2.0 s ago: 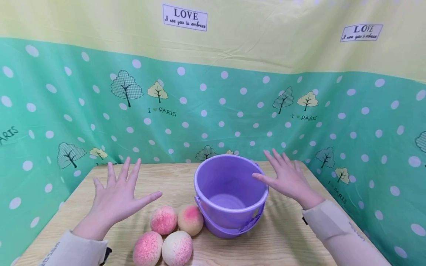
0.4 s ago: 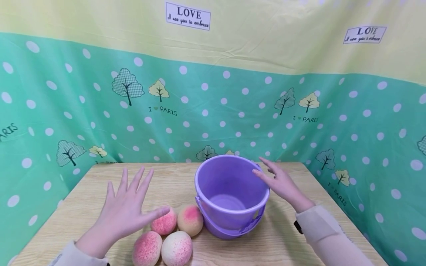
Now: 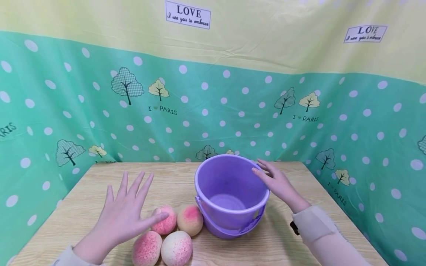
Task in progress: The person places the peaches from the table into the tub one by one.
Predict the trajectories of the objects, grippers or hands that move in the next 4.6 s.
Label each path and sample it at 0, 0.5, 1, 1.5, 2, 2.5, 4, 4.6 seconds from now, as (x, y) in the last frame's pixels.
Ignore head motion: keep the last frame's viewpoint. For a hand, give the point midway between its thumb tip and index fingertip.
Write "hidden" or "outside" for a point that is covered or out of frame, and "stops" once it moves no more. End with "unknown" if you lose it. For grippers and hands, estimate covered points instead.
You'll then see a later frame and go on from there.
left hand: (155, 194) (157, 200) (157, 206) (158, 212) (160, 218) (162, 223) (163, 238) (164, 243)
right hand: (255, 164) (254, 168) (255, 171) stops

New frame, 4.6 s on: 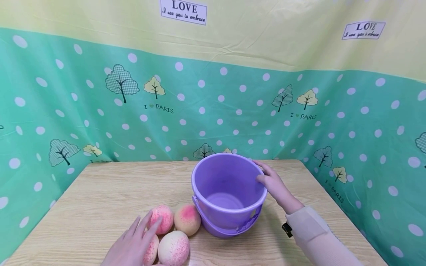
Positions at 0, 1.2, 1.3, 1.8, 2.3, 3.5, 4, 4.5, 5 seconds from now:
pink speckled peach: (145, 249) (145, 249) (145, 249) (145, 249) (145, 249) (141, 249) (141, 245) (141, 240) (142, 235)

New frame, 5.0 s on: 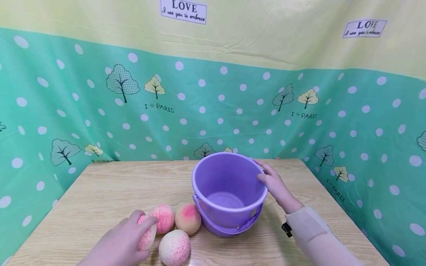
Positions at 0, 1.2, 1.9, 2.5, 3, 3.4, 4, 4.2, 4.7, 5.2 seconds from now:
pink speckled peach: (142, 233) (144, 226) (150, 217) (154, 209) (158, 200) (158, 194) (164, 183) (167, 181) (170, 179) (178, 179)
left hand: (148, 240) (151, 230) (155, 223) (162, 214) (166, 205) (166, 198) (173, 188) (175, 185) (179, 182) (185, 182)

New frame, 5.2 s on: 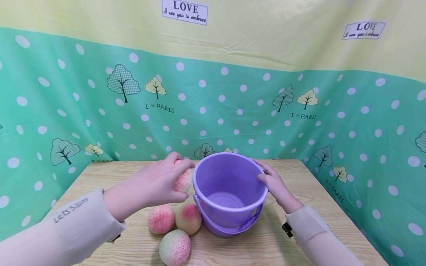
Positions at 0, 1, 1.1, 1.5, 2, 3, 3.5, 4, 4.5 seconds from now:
pink speckled peach: (180, 179) (196, 174) (198, 174) (205, 172) (214, 172) (223, 171) (228, 171) (232, 171) (232, 174)
left hand: (186, 182) (204, 179) (206, 179) (212, 177) (221, 177) (232, 175) (236, 174) (240, 176) (239, 177)

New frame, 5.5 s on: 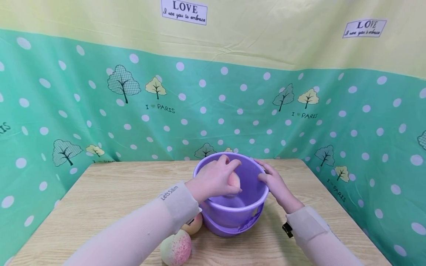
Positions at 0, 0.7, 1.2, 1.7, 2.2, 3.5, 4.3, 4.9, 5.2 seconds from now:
pink speckled peach: (231, 182) (229, 204) stops
left hand: (239, 179) (236, 178) (233, 175) (227, 175) (222, 179) (212, 187) (207, 193) (203, 198) (202, 200)

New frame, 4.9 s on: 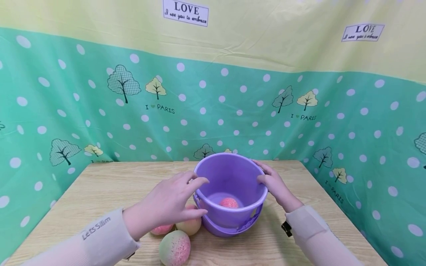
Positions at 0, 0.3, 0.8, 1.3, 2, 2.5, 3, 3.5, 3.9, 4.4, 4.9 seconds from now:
left hand: (204, 198) (203, 200) (198, 205) (196, 209) (193, 220) (190, 225) (189, 230) (190, 239) (191, 242) (192, 246) (193, 247)

